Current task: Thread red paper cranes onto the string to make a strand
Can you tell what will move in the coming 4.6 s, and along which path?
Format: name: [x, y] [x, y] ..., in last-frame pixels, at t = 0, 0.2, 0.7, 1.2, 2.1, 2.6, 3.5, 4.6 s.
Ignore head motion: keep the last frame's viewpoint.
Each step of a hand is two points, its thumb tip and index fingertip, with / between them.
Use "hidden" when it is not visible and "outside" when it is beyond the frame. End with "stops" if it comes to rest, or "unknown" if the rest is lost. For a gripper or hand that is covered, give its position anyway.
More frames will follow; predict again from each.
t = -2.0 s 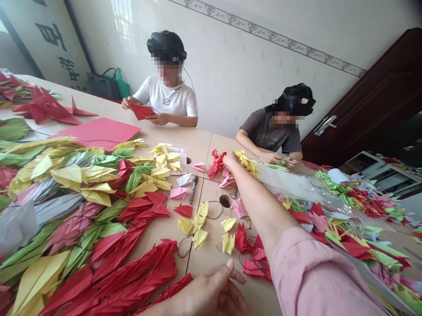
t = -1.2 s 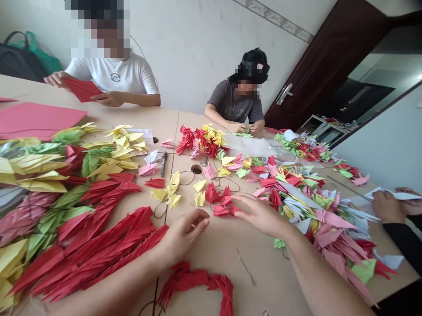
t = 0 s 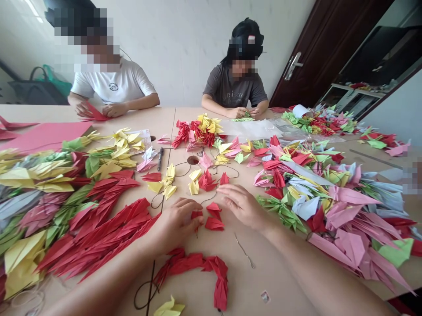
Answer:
left hand: [202, 215]/[204, 211] [201, 203]/[204, 189] [189, 194]/[194, 188] [196, 194]/[201, 194] [205, 210]/[205, 191] [198, 212]/[200, 188] [195, 225]/[202, 193] [192, 208]/[196, 197]
right hand: [221, 199]/[213, 192] [213, 195]/[210, 182] [211, 194]/[209, 186] [223, 187]/[216, 186] [213, 214]/[213, 210] [215, 239]/[215, 231] [230, 227]/[218, 219] [217, 239]/[207, 222]

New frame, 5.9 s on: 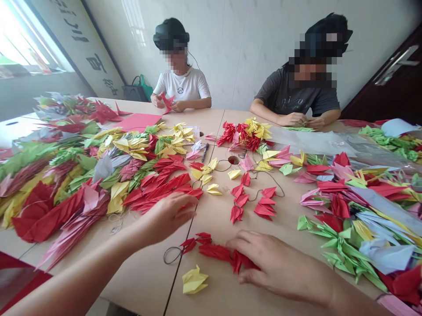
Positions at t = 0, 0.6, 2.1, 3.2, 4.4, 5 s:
curved strand of small red cranes: [224, 254] [221, 254] [221, 259] [233, 258] stops
red crane strand on white string: [158, 187] [164, 181] [156, 180] [220, 229] [230, 230] [232, 234]
left hand: [195, 211]/[198, 204] [194, 159]/[191, 156] [165, 167]/[160, 170] [218, 207]/[226, 203] [219, 229]/[222, 206] [219, 238]/[229, 209]
right hand: [239, 281]/[226, 256] [233, 283]/[222, 252] [238, 280]/[222, 250] [239, 215]/[235, 211] [241, 240]/[230, 218] [238, 252]/[224, 215]

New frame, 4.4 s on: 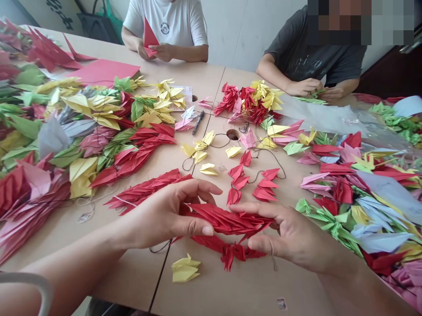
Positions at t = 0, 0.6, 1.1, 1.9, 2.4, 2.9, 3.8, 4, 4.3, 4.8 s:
red crane strand on white string: [226, 220] [228, 224] [237, 206] [225, 221] [230, 213] [229, 225] [227, 217] [226, 216] [226, 217] [219, 207]
left hand: [216, 229]/[219, 197] [214, 234]/[229, 201] [215, 226]/[220, 183] [227, 230]/[234, 214] [213, 206]/[210, 203] [225, 217]/[225, 214] [224, 224]/[223, 213] [221, 218]/[220, 209] [221, 218]/[221, 207] [212, 206]/[211, 194]
right hand: [243, 241]/[227, 208] [238, 255]/[220, 205] [251, 217]/[241, 201] [236, 234]/[223, 214] [251, 227]/[237, 193] [251, 243]/[235, 199] [246, 227]/[234, 202] [251, 225]/[241, 207] [247, 227]/[243, 217] [263, 220]/[272, 230]

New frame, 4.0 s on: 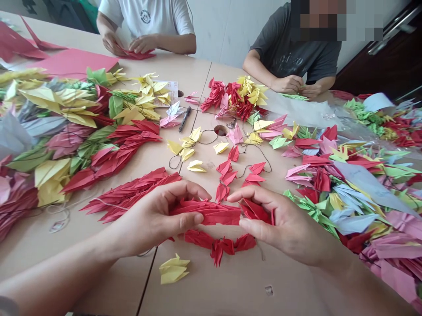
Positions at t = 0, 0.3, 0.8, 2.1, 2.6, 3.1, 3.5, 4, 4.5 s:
red crane strand on white string: [212, 212] [212, 213] [205, 204] [173, 175] [176, 174] [181, 180] [203, 199] [206, 200] [200, 195]
left hand: [207, 215]/[207, 206] [206, 215]/[207, 204] [197, 203]/[197, 191] [170, 169]/[167, 162] [176, 168]/[171, 162] [184, 173]/[177, 168] [197, 192]/[192, 190] [203, 198]/[197, 195] [198, 191]/[191, 189]
right hand: [238, 219]/[228, 202] [233, 222]/[230, 213] [249, 213]/[257, 222] unknown

